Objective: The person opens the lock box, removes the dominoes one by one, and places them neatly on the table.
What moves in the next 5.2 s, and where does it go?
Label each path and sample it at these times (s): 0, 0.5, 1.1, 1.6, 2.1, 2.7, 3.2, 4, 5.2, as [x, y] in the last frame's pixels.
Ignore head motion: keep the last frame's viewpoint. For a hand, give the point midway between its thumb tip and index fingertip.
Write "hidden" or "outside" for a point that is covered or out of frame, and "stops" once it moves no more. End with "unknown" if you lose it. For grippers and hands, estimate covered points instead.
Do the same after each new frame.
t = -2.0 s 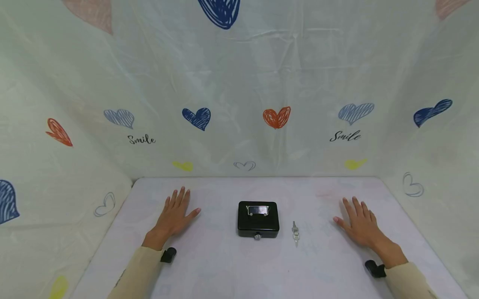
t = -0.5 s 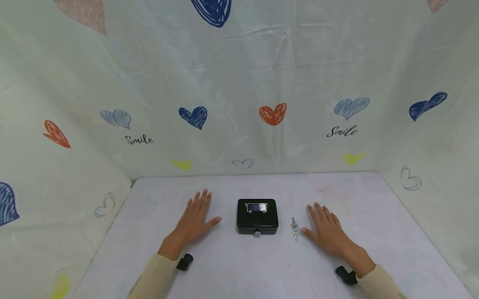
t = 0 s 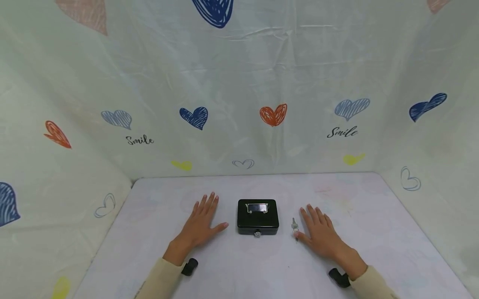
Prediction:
small silver keys on a ring: [295, 228] [295, 228] [295, 228] [295, 228] [295, 228] [295, 228] [294, 227] [293, 229] [269, 234]
left hand: [219, 212] [228, 217] [237, 219] [241, 219] [242, 218] [242, 217] [242, 218] [243, 217] [242, 213]
right hand: [297, 224] [293, 227] [291, 231] [291, 233] [292, 230] [295, 229] [294, 229] [291, 231] [268, 239]

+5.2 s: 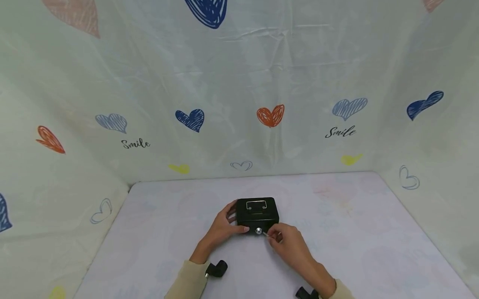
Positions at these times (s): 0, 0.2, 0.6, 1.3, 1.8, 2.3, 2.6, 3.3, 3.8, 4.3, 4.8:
right hand: [267, 242] [266, 241] [263, 241] [260, 239] [260, 236] [258, 234] [256, 236] [257, 242] stops

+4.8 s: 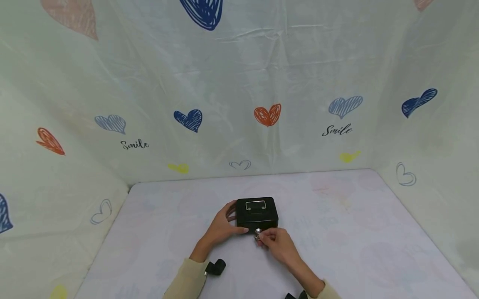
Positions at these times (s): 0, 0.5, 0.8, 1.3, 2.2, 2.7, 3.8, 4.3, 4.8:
right hand: [257, 240] [258, 243] [258, 244] [257, 244] [261, 247] [267, 245] [268, 221] stops

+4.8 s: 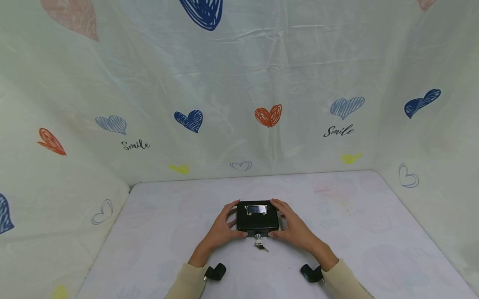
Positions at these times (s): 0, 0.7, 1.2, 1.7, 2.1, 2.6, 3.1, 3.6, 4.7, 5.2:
left hand: [241, 220] [241, 220] [241, 219] [241, 218] [241, 217] [241, 217] [241, 216] [241, 214] [240, 210] [238, 208]
right hand: [268, 219] [268, 220] [268, 220] [268, 218] [268, 217] [267, 217] [268, 215] [268, 212] [268, 210] [269, 207]

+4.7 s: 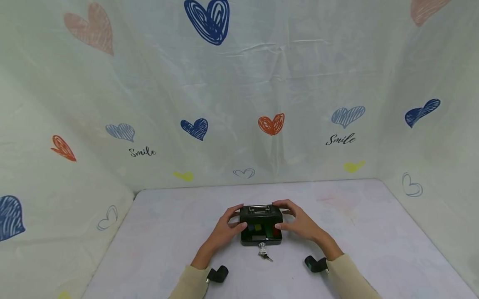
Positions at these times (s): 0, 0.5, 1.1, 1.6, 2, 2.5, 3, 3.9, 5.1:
left hand: [243, 216] [242, 214] [242, 212] [242, 210] [242, 208] [240, 205] [238, 203] [240, 207] [241, 210]
right hand: [272, 216] [272, 213] [274, 210] [276, 207] [275, 204] [274, 202] [276, 199] [275, 201] [273, 204]

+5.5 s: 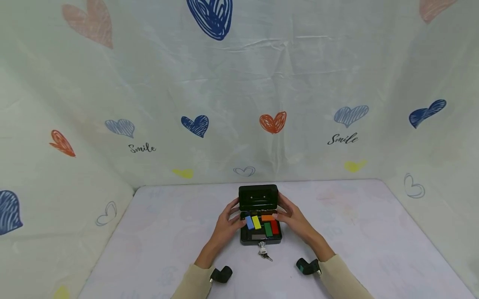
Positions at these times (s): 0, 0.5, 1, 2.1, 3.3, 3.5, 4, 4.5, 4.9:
left hand: [240, 211] [242, 219] [243, 226] stops
right hand: [273, 204] [275, 210] [273, 218] [261, 222] [249, 225] stops

